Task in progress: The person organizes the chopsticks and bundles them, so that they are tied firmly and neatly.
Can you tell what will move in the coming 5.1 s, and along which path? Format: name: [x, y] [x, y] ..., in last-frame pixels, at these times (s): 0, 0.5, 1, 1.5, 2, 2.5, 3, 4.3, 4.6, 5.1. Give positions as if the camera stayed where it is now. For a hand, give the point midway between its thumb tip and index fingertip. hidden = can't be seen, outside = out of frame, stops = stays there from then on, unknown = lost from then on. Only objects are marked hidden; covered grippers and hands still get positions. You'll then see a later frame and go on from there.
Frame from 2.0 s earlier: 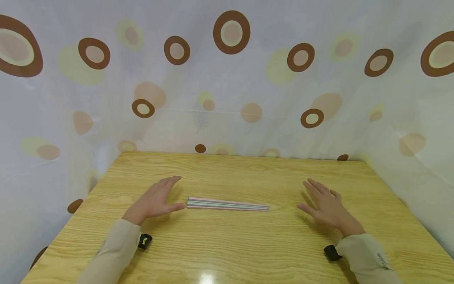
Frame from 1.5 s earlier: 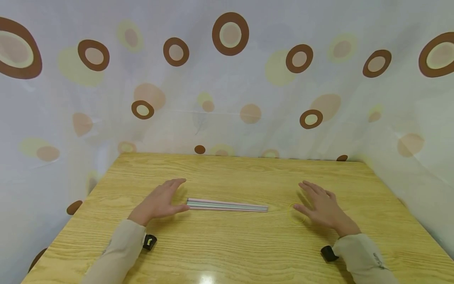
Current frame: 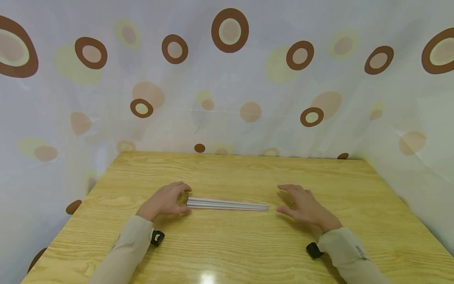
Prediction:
left hand: [198, 198] [199, 200] [200, 200] [201, 202] [201, 201] [200, 202] [200, 204] [201, 205] stops
right hand: [281, 195] [274, 201] [269, 204] [264, 205] [263, 205] [263, 204] [264, 204] [264, 203] [266, 205] [266, 207]

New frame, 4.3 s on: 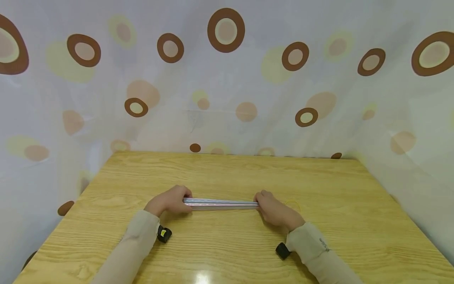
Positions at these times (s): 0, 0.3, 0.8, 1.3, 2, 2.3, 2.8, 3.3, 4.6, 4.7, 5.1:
bundle of pastel chopsticks: [224, 204] [224, 205] [224, 207] [225, 206] [226, 200] [226, 197] [228, 196] [229, 197] [231, 195] [230, 194] [232, 191]
left hand: [197, 205] [197, 207] [196, 208] [197, 207] [199, 201] [200, 200] [205, 200] [211, 206] [217, 204] [216, 203] [218, 200]
right hand: [259, 202] [262, 204] [261, 207] [261, 207] [258, 202] [256, 198] [254, 194] [255, 194] [258, 185] [258, 179] [260, 173]

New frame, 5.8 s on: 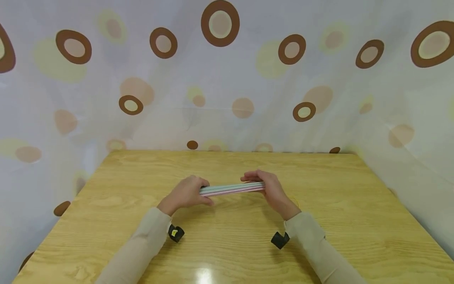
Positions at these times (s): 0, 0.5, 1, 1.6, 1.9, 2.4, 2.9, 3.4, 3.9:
left hand: [217, 198] [213, 197] [208, 195] stops
right hand: [253, 170] [255, 172] [269, 174] [284, 184] [286, 191] [287, 196] [292, 197] [296, 196] [298, 196]

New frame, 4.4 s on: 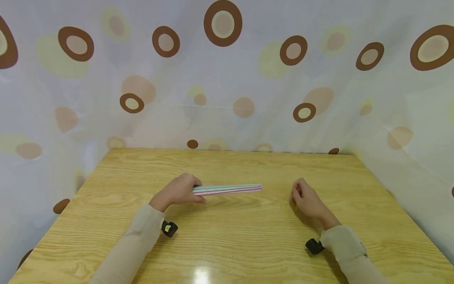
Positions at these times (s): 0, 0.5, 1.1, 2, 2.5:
bundle of pastel chopsticks: [225, 189] [225, 188] [227, 187] [232, 185] [235, 185]
yellow rubber band: [292, 193] [293, 186] [286, 183] [271, 180] [263, 180]
left hand: [209, 198] [211, 196] [212, 196] [219, 193] [220, 193]
right hand: [296, 188] [296, 180] [292, 178] [273, 178] [264, 178]

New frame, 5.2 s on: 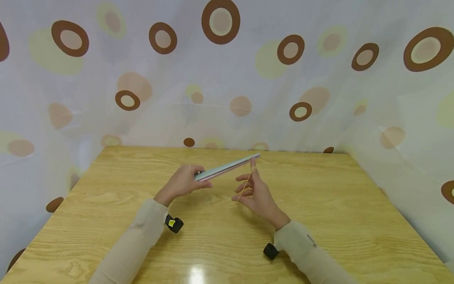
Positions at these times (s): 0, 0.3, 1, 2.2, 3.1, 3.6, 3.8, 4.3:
bundle of pastel chopsticks: [226, 167] [229, 166] [233, 174] [235, 183] [234, 174] [230, 167] stops
yellow rubber band: [248, 177] [249, 178] [265, 175] [261, 181] [258, 178] [250, 172] [248, 169] [247, 174]
left hand: [215, 182] [218, 182] [218, 187] [219, 191] [220, 187] [219, 183] stops
right hand: [247, 176] [247, 174] [261, 166] [255, 181] [258, 177] [250, 178] [248, 184] [247, 175]

